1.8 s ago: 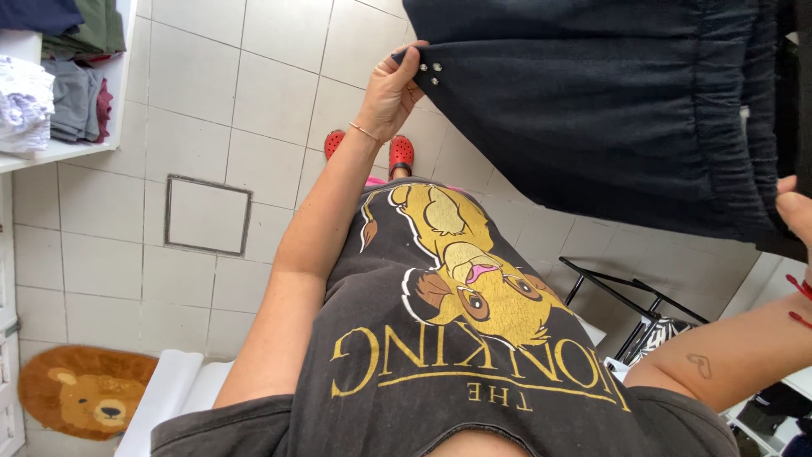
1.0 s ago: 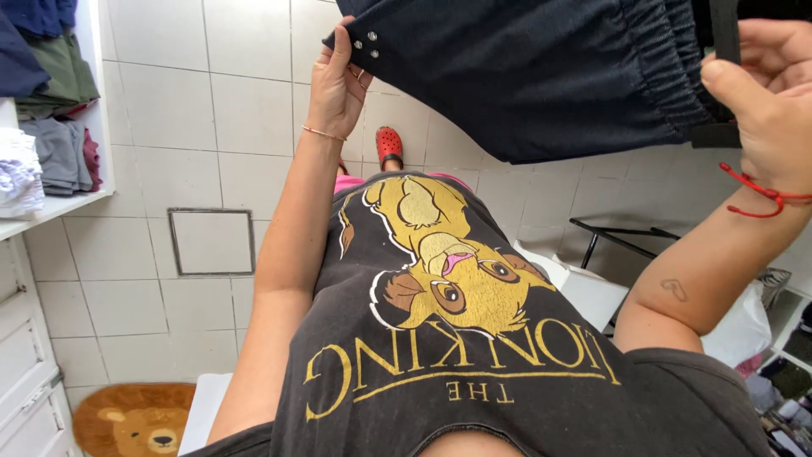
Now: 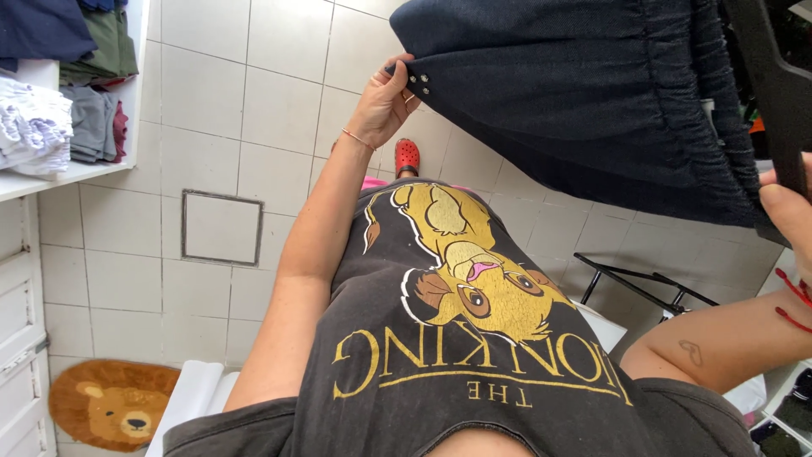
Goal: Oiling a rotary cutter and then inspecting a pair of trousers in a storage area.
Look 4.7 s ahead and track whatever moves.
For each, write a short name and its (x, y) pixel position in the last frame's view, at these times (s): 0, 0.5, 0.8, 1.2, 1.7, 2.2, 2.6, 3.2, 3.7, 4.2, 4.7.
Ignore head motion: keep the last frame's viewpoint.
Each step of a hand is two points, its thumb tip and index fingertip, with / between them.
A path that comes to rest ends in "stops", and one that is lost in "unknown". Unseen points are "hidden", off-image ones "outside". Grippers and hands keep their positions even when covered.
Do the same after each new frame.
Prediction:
right hand: (769, 188)/(765, 173) (762, 185)/(757, 168) (758, 182)/(753, 168) (758, 181)/(749, 167) (754, 179)/(751, 164) (751, 180)/(749, 164) (751, 181)/(745, 164) (745, 181)/(744, 162) (744, 183)/(742, 165) (742, 181)/(742, 162) (740, 178)/(737, 160)

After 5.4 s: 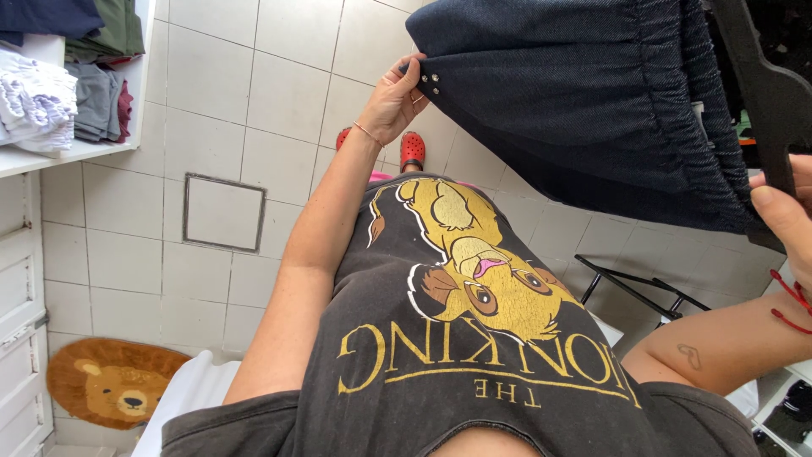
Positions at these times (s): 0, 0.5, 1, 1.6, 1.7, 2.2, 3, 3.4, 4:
navy studded shorts on black hanger: (604, 102) (602, 100) (602, 99) (600, 99) (600, 99) (600, 98) (589, 132) (569, 113) (543, 52)
left hand: (417, 63)/(422, 60) (415, 61)/(421, 60) (414, 62)/(420, 60) (415, 61)/(420, 60) (414, 61)/(419, 59) (414, 61)/(419, 59) (382, 70)/(381, 75) (368, 90)/(379, 92) (344, 141)/(351, 139)
right hand: (761, 190)/(755, 171) (759, 187)/(753, 169) (757, 184)/(752, 168) (755, 183)/(750, 165) (753, 182)/(750, 165) (754, 182)/(748, 168) (679, 166)/(683, 147) (622, 104)/(630, 89) (593, 11)/(595, 1)

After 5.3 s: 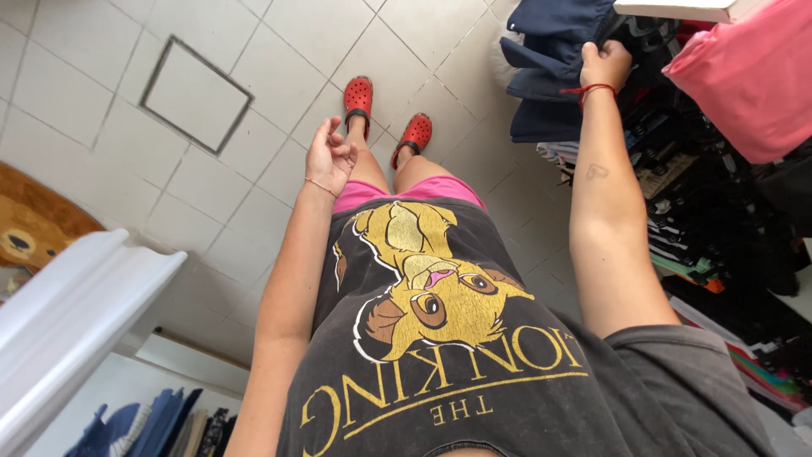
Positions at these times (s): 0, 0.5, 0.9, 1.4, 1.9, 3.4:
navy studded shorts on black hanger: (548, 79) (538, 98) (541, 167) (531, 238) (542, 263) (534, 255)
left hand: (327, 120)/(337, 121) (450, 137)/(443, 145) (502, 168)/(529, 154) (495, 210)/(499, 224) (494, 203)/(481, 207) (446, 105)/(463, 82)
right hand: (591, 44)/(604, 62) (611, 94)/(620, 106) (553, 180)/(551, 163) (569, 217)/(579, 195) (616, 206)/(634, 174) (717, 230)/(744, 177)

